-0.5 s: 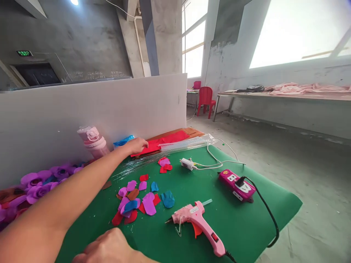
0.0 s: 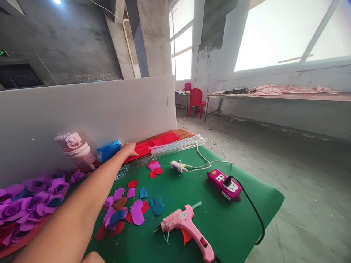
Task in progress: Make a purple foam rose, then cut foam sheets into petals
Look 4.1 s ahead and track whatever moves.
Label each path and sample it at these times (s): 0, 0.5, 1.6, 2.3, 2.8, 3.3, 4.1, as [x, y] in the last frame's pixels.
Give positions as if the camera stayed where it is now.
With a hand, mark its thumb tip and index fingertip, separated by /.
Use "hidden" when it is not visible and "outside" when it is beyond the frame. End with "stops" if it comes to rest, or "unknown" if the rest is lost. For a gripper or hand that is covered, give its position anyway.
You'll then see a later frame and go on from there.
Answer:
long red foam sheet: [154, 144] [141, 131] hidden hidden hidden hidden hidden
left hand: [137, 151]/[135, 147] [114, 135]/[117, 133] unknown

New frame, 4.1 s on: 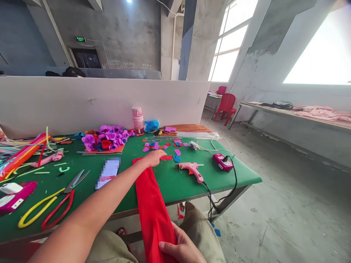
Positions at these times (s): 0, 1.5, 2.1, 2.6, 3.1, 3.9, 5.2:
long red foam sheet: [153, 208] [148, 179] stops
left hand: [159, 160]/[167, 157] [132, 206]/[140, 200] [138, 218]/[140, 217] [139, 216]/[135, 213] [131, 218]/[130, 226] [130, 217]/[128, 228] [125, 186]/[139, 180]
right hand: [162, 245]/[155, 222] [163, 205]/[165, 205] [159, 208]/[163, 207] [146, 213]/[146, 214] [144, 212]/[147, 212] [143, 214]/[145, 217] [156, 211]/[161, 221]

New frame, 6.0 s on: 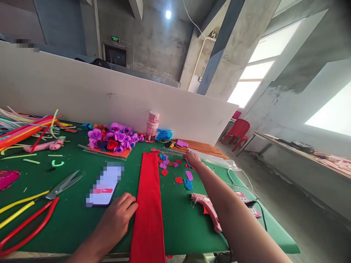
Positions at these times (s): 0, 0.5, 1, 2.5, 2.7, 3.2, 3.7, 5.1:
long red foam sheet: [149, 205] [149, 205] [149, 205] [150, 200] [150, 199] [150, 204] [150, 202] [150, 212]
small red foam petal: hidden [193, 158] hidden outside [152, 254] [152, 252] outside outside
left hand: [124, 210]/[139, 211] [124, 211]/[137, 214] [122, 222]/[132, 218] outside/[163, 253] [151, 253]/[157, 244] [148, 245]/[151, 236] [140, 256]/[145, 248] outside
right hand: [183, 159]/[184, 155] [194, 152]/[195, 151] [195, 177]/[197, 181] outside outside [171, 259]/outside [159, 262]/outside outside

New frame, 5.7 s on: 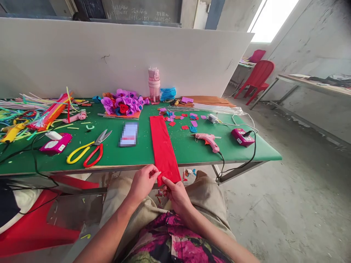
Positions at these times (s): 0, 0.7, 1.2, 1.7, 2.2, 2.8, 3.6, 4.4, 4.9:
left hand: [159, 171]/[158, 177] [163, 177]/[161, 183] [161, 178]/[159, 183] [159, 174]/[158, 177] [156, 175]/[156, 180] [157, 174]/[156, 181] [159, 177]/[157, 183] [163, 181]/[160, 188] [160, 187]/[157, 192]
right hand: [163, 178]/[163, 180] [163, 177]/[165, 183] [168, 174]/[166, 179] [172, 172]/[165, 178] [162, 179]/[162, 179] [164, 178]/[163, 180] [162, 180]/[162, 186] [162, 180]/[165, 189] [163, 179]/[167, 186]

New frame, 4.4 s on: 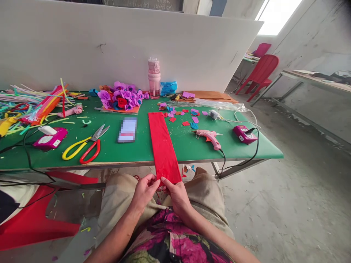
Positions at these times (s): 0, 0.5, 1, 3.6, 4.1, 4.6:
long red foam sheet: [163, 148] [164, 148] [164, 149] [188, 153] stops
scissors with red and yellow handles: [89, 142] [89, 142] [89, 142] [164, 200] hidden hidden
small red foam petal: [163, 178] [164, 178] [164, 178] [195, 188] [196, 193] [198, 192]
left hand: [162, 179]/[159, 185] [159, 184]/[156, 189] [164, 180]/[159, 188] [164, 207]/[169, 202] unknown
right hand: [162, 177]/[164, 186] [162, 177]/[166, 184] [167, 173]/[166, 174] [198, 182]/[195, 176] [198, 184]/[195, 179] [200, 184]/[197, 178]

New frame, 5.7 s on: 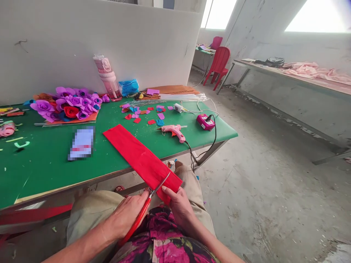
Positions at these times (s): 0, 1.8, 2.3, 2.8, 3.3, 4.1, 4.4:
long red foam sheet: [143, 160] [124, 152] [124, 152] [118, 139] [117, 145] stops
scissors with red and yellow handles: [145, 205] hidden [90, 188] [126, 147] [110, 210] [111, 226] [110, 225]
small red foam petal: [165, 195] [175, 196] [175, 195] [154, 195] [144, 211] [129, 227] [129, 225]
small red foam rectangle: hidden [179, 189] [179, 189] [159, 187] [149, 202] [136, 215] [135, 214]
right hand: [163, 186]/[162, 181] [174, 188]/[171, 185] [174, 188]/[174, 186] [154, 188]/[154, 186] [144, 204]/[146, 196] [128, 222]/[132, 215] [138, 210]/[134, 210]

